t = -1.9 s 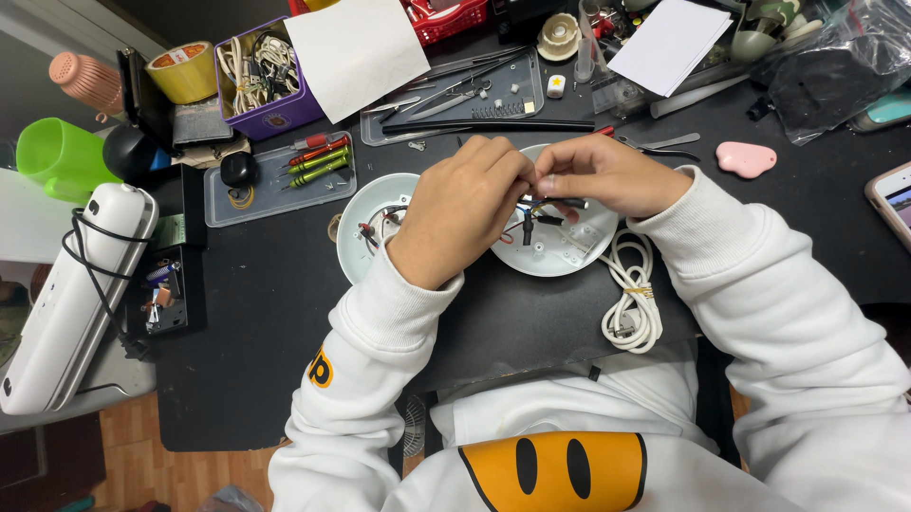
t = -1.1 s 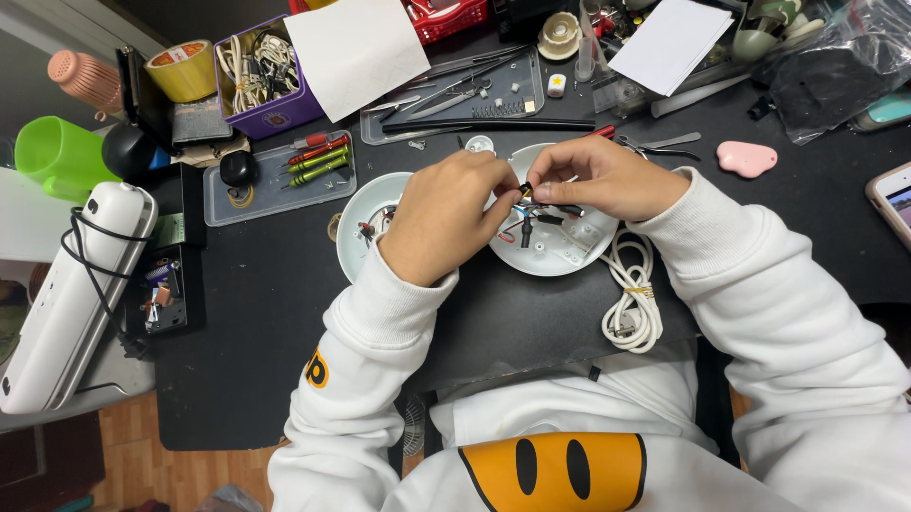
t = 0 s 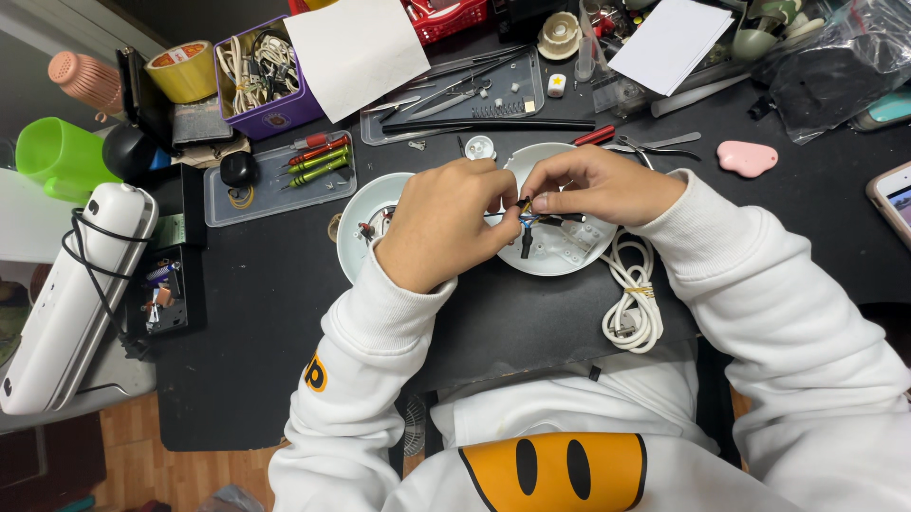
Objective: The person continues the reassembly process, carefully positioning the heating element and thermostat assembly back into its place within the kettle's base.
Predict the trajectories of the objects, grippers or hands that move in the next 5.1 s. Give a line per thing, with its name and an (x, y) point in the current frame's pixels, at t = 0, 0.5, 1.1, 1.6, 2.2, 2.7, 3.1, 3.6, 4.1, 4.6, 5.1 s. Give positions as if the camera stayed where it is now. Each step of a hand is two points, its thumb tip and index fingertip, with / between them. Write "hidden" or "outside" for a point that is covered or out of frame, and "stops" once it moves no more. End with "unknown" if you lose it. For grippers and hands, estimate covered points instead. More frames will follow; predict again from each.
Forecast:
blue and yellow wire bundle with black sleeves: (527, 218) (526, 214) (526, 213) (526, 215) (527, 215) (530, 212) (534, 205) (532, 202) (528, 196) stops
left hand: (515, 208)/(505, 214) (514, 202)/(504, 209) (509, 198)/(514, 187) (522, 206)/(524, 194) (528, 196)/(521, 197) (529, 185)/(523, 193) (528, 181)/(528, 182) stops
right hand: (530, 204)/(521, 208) (528, 198)/(524, 200) (528, 201)/(524, 202) (531, 202)/(527, 205) (539, 212)/(536, 194) (545, 200)/(541, 191) (545, 182)/(539, 187) (539, 197)/(534, 187) (537, 181)/(535, 181) (540, 173)/(536, 176) (542, 170)/(542, 169)

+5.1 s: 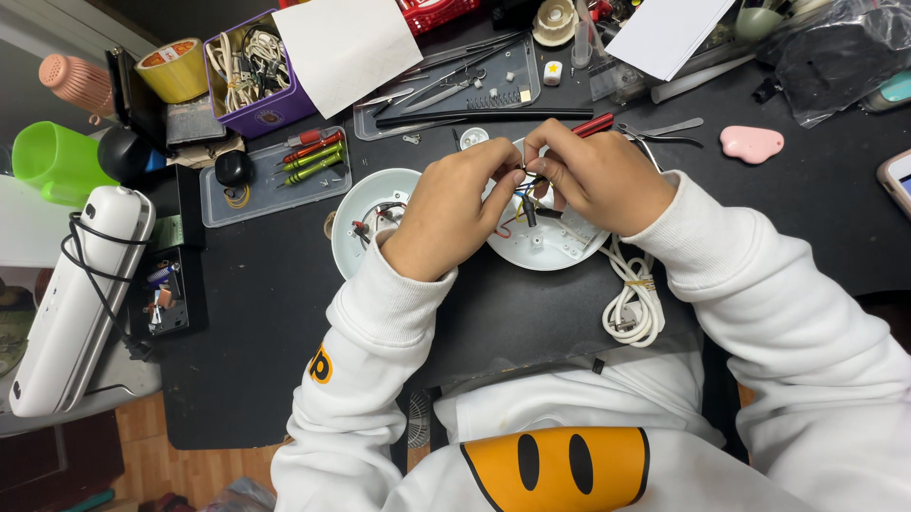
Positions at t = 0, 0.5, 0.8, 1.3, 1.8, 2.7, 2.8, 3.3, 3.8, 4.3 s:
left hand: (516, 174)/(520, 174) (514, 176)/(515, 173) (514, 172)/(505, 175) (512, 170)/(514, 169) (511, 169)/(507, 163) (512, 175)/(511, 148) (511, 176)/(507, 158) (510, 174)/(508, 167) (499, 171)/(511, 163) (495, 168)/(519, 173)
right hand: (537, 162)/(536, 161) (532, 155)/(536, 151) (529, 154)/(539, 157) (531, 157)/(529, 159) (530, 158)/(527, 163) (526, 178)/(527, 179) (524, 174)/(525, 176) (527, 167)/(525, 168) stops

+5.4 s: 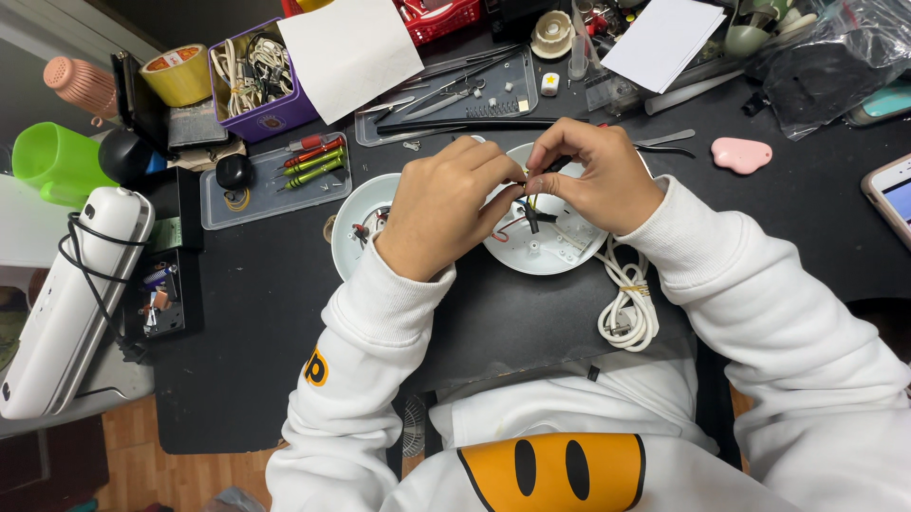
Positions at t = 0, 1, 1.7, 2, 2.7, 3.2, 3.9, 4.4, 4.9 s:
left hand: (512, 187)/(513, 181) (509, 178)/(510, 171) (504, 180)/(503, 177) (510, 184)/(508, 184) (515, 177)/(513, 179) (510, 177)/(511, 180) (500, 175)/(508, 179) (513, 187)/(512, 194) (522, 197)/(516, 201)
right hand: (519, 184)/(530, 165) (518, 180)/(537, 174) (516, 182)/(537, 174) (516, 182)/(536, 179) (517, 180)/(537, 185) (518, 181)/(539, 187) (518, 182)/(541, 184) (518, 193)/(545, 190) (520, 200)/(547, 194)

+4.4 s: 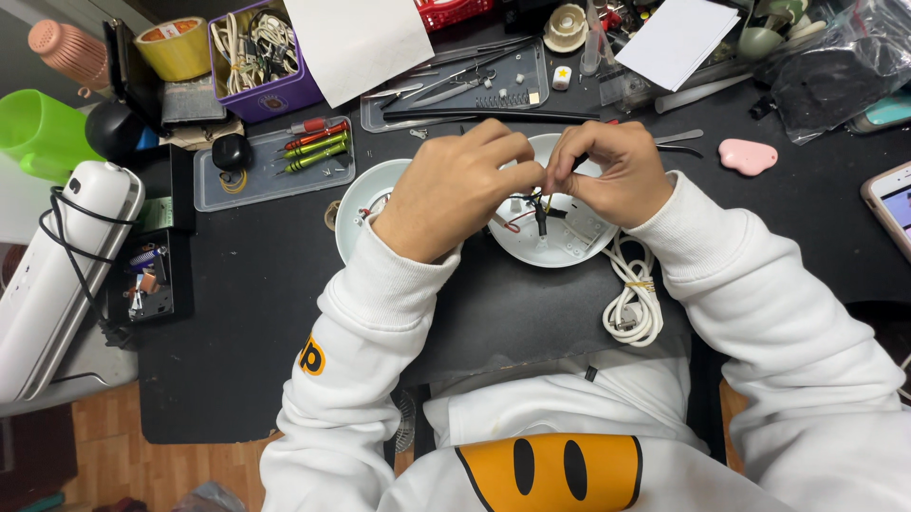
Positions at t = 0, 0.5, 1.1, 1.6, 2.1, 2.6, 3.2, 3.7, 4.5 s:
left hand: (528, 176)/(528, 182) (537, 185)/(531, 189) (537, 184)/(531, 184) (517, 180)/(520, 173) (515, 172)/(530, 185) (525, 166)/(519, 186) (522, 181)/(514, 180) (516, 188)/(514, 188) (514, 187)/(514, 187)

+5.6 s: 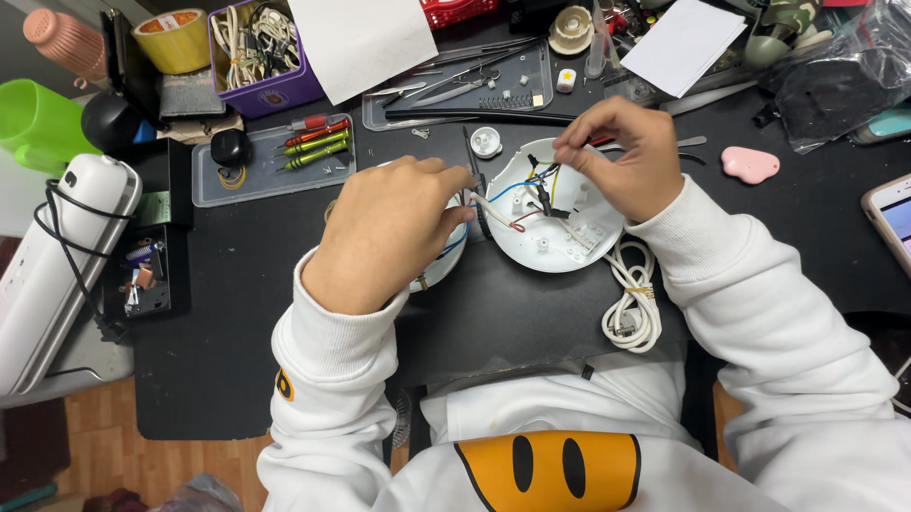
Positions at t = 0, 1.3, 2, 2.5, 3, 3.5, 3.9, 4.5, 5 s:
blue and yellow wire bundle with black sleeves: (541, 179) (543, 177) (536, 160) stops
red and black wire pair: (518, 223) (518, 223) (526, 221) (535, 217) (581, 216) (567, 248) (572, 232) (534, 256) (539, 241)
left hand: (460, 214)/(459, 189) (457, 195)/(471, 201) (524, 221)/(494, 210) (498, 251)/(494, 236) (535, 202)/(549, 197) (576, 203)/(567, 211) (527, 192)/(521, 216) (493, 241)/(492, 254) (525, 252)/(499, 245)
right hand: (549, 147)/(574, 145) (563, 198)/(582, 199) (566, 189)/(614, 179) (568, 221)/(571, 210) (585, 176)/(610, 208) (588, 198)/(586, 194) (586, 190)/(594, 175) (623, 136)/(621, 143) outside

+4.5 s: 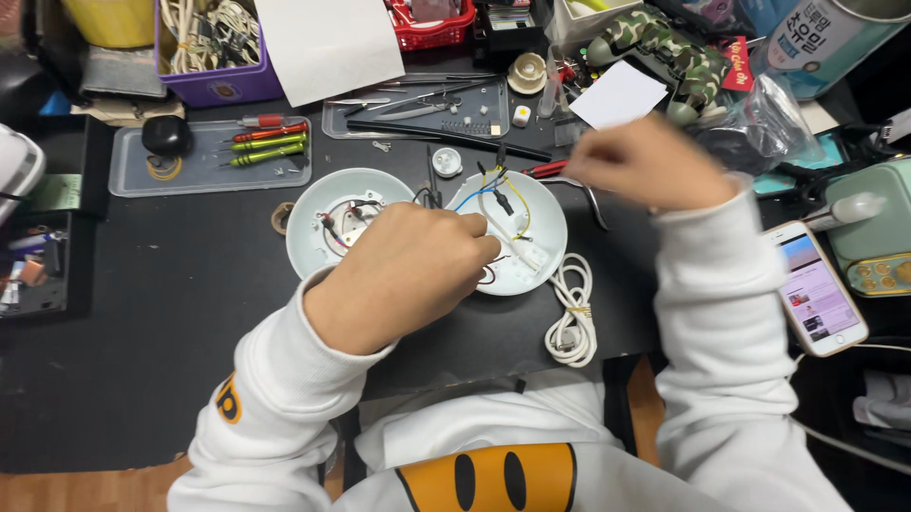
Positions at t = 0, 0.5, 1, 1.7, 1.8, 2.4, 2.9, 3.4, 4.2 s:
black electrical tape roll: (283, 218) (283, 218) (283, 218) (283, 218) (283, 218) (286, 184) (408, 212) (444, 211) (437, 236)
red and black wire pair: (488, 274) (492, 261) (473, 245) (497, 241) stops
left hand: (455, 255)/(454, 267) (485, 267)/(461, 260) (406, 232)/(420, 240) (184, 151)/(159, 133) (223, 179)/(203, 162) (305, 183)/(268, 163) (407, 191)/(419, 171) (452, 219)/(431, 158) (472, 247)/(459, 159)
right hand: (571, 172)/(568, 178) (741, 40)/(738, 26) (609, 95)/(600, 89) (591, 116)/(580, 112) (590, 115)/(581, 111) (594, 119)/(581, 113) (483, 194)/(489, 157) (495, 226)/(499, 177) (485, 240)/(496, 209)

